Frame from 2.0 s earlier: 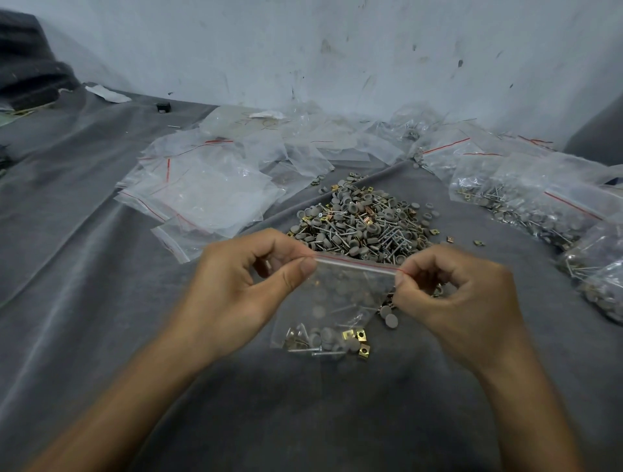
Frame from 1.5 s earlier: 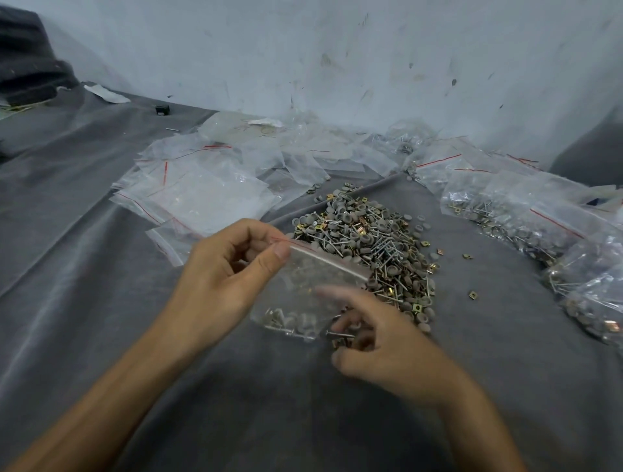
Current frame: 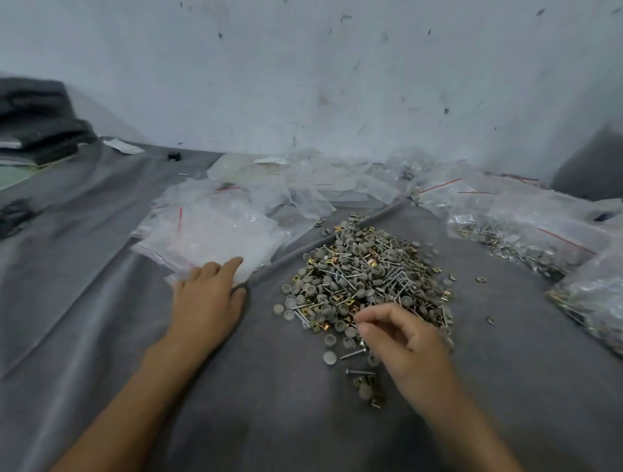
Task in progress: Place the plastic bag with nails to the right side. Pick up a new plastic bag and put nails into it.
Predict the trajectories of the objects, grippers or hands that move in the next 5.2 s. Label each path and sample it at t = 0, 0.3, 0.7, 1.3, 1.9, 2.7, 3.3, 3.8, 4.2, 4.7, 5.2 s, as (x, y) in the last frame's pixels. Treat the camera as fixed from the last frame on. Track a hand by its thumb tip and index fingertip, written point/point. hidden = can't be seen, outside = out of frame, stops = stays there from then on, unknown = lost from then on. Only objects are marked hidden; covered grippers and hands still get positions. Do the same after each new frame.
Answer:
small clear zip bag: hidden hidden (301, 292) (328, 321) (327, 318) (280, 296) (289, 287) (296, 292) (316, 302) (297, 298) (292, 300)
empty clear zip bag: hidden hidden hidden (359, 322) (217, 277) hidden hidden hidden hidden hidden hidden
left hand: (240, 291)/(237, 261) (246, 287)/(250, 286) (297, 331)/(294, 331) (301, 314)/(294, 323) (217, 260)/(226, 258) (251, 262)/(258, 267) (302, 315)/(312, 300) (327, 343)/(347, 315) (286, 303)/(302, 293) (296, 326)/(311, 303) (299, 322)/(315, 302)
right hand: (355, 327)/(350, 321) (335, 333)/(328, 330) (323, 312)/(309, 326) (368, 311)/(357, 307) (349, 319)/(344, 314) (371, 309)/(357, 298) (327, 342)/(307, 330) (319, 353)/(310, 339) (342, 329)/(322, 320) (387, 277)/(382, 249) (383, 309)/(378, 296)

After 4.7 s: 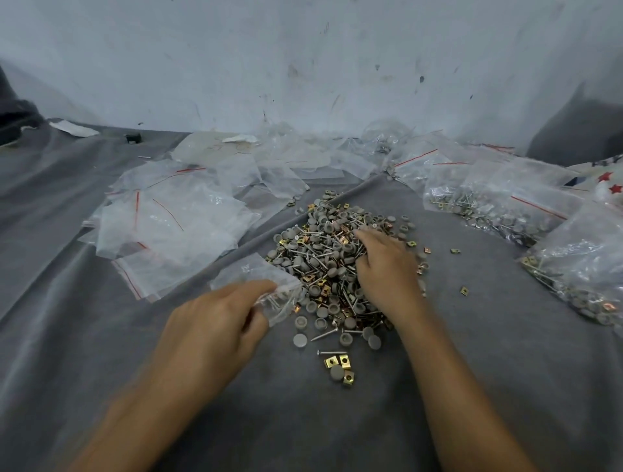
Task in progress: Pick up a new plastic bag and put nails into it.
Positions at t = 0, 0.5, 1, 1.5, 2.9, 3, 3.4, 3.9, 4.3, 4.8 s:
small clear zip bag: (257, 282) (255, 284) (254, 282) (246, 293) (243, 290) stops
steel nail: (332, 352) (332, 352) (332, 352) (332, 352) (332, 352) (332, 352) (324, 344) (315, 333) (306, 324) (286, 318)
steel nail: hidden hidden hidden hidden (325, 302) (327, 301) (285, 315) hidden hidden hidden
left hand: (260, 311)/(276, 286) (264, 307)/(281, 284) (272, 304)/(285, 278) (265, 316)/(290, 283) (269, 309)/(286, 275) (270, 309)/(287, 275) (272, 311)/(291, 277) (266, 305)/(283, 272) (267, 307)/(284, 272) (268, 310)/(287, 272)
right hand: (360, 254)/(355, 225) (355, 287)/(350, 274) (365, 293)/(357, 286) (298, 311)/(293, 301) (333, 309)/(326, 301) (334, 309)/(327, 302) (288, 320)/(289, 306) (302, 360)/(324, 356) (304, 320)/(309, 324) (290, 320)/(286, 314)

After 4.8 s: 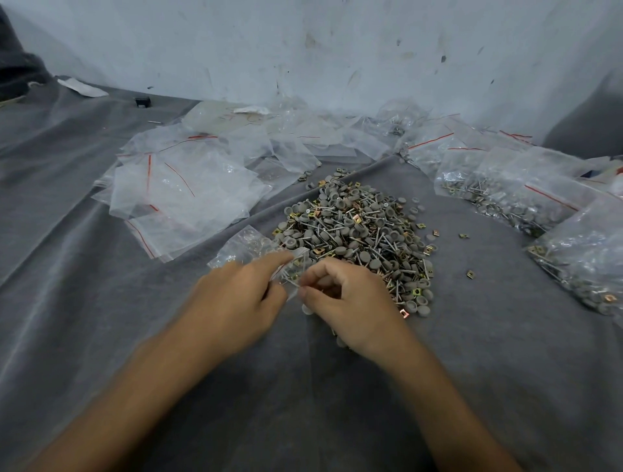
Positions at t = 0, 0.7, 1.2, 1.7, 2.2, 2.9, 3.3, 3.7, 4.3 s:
small clear zip bag: (257, 253) (257, 252) (257, 251) (257, 253) (256, 251) (270, 277) (266, 274) (261, 266) (249, 257)
left hand: (281, 275)/(300, 241) (278, 274)/(297, 242) (278, 272)/(295, 240) (277, 271)/(295, 240) (279, 274)/(298, 243) (224, 258)/(241, 261) (261, 302)/(278, 294) (310, 286)/(297, 260) (276, 276)/(283, 256)
right hand: (301, 287)/(298, 281) (385, 288)/(367, 269) (368, 273)/(366, 275) (369, 252)/(365, 257) (303, 281)/(294, 276) (362, 268)/(353, 257) (360, 275)/(358, 271) (376, 275)/(371, 274) (375, 258)/(374, 263)

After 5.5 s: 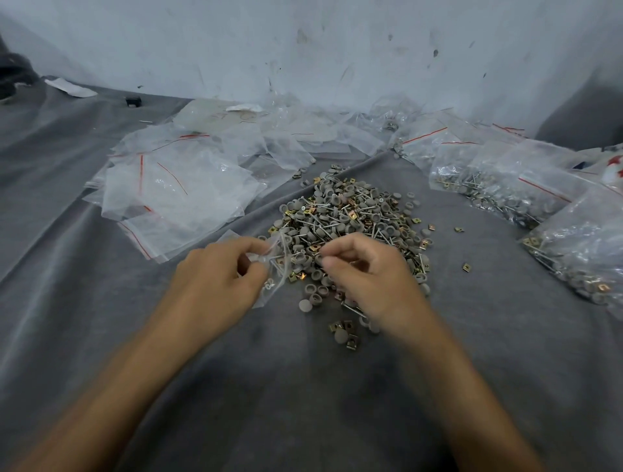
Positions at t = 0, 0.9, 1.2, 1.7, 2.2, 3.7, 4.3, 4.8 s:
steel nail: hidden (316, 265) (290, 283) hidden hidden hidden hidden hidden
left hand: (257, 260)/(272, 248) (273, 267)/(288, 252) (276, 268)/(290, 251) (265, 260)/(278, 244) (266, 262)/(280, 245) (273, 269)/(290, 253) (269, 264)/(284, 250) (270, 264)/(285, 249)
right hand: (329, 260)/(325, 257) (321, 267)/(327, 284) (290, 277)/(306, 297) (362, 274)/(363, 278) (366, 278)/(363, 285) (299, 282)/(298, 272) (341, 300)/(340, 300) (342, 340)/(322, 317)

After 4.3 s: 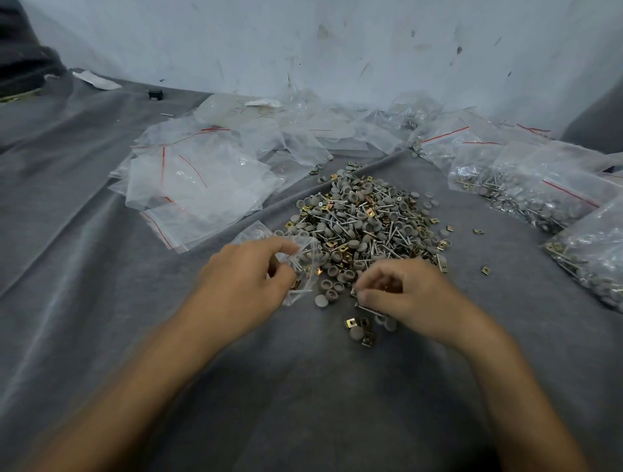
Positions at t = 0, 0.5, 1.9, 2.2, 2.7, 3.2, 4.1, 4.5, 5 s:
right hand: (358, 297)/(357, 297) (357, 337)/(338, 313) (312, 279)/(311, 271) (349, 297)/(343, 295) (351, 315)/(353, 314) (350, 307)/(349, 299) (321, 275)/(317, 269) (370, 301)/(364, 301) (361, 313)/(365, 308)

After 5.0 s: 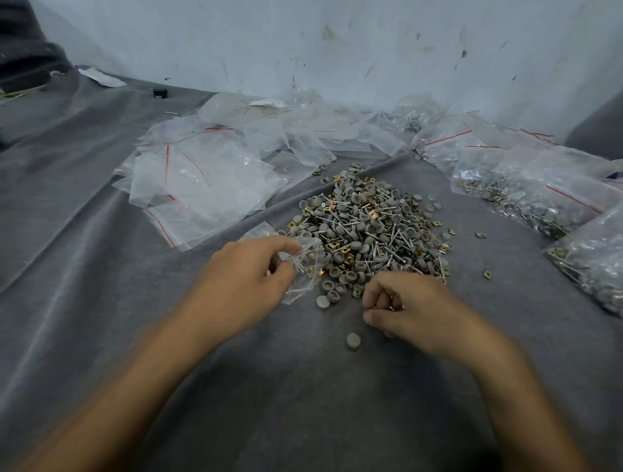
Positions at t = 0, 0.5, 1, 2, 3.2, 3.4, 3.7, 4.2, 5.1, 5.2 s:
small clear zip bag: (289, 259) (287, 260) (292, 277) (291, 256) (289, 258) (291, 274) (286, 272) (278, 266) (285, 260) (285, 260)
left hand: (288, 258)/(306, 245) (294, 261)/(310, 247) (273, 234)/(286, 240) (286, 259)/(300, 245) (287, 257)/(302, 247) (268, 243)/(290, 244) (238, 234)/(254, 237) (311, 274)/(303, 262) (288, 262)/(295, 261) (290, 263)/(296, 262)
right hand: (363, 315)/(367, 309) (320, 282)/(324, 283) (344, 354)/(340, 338) (394, 294)/(397, 297) (376, 262)/(373, 271) (328, 276)/(324, 282) (330, 294)/(329, 302) (322, 283)/(316, 281) (332, 285)/(336, 290) (325, 282)/(327, 285)

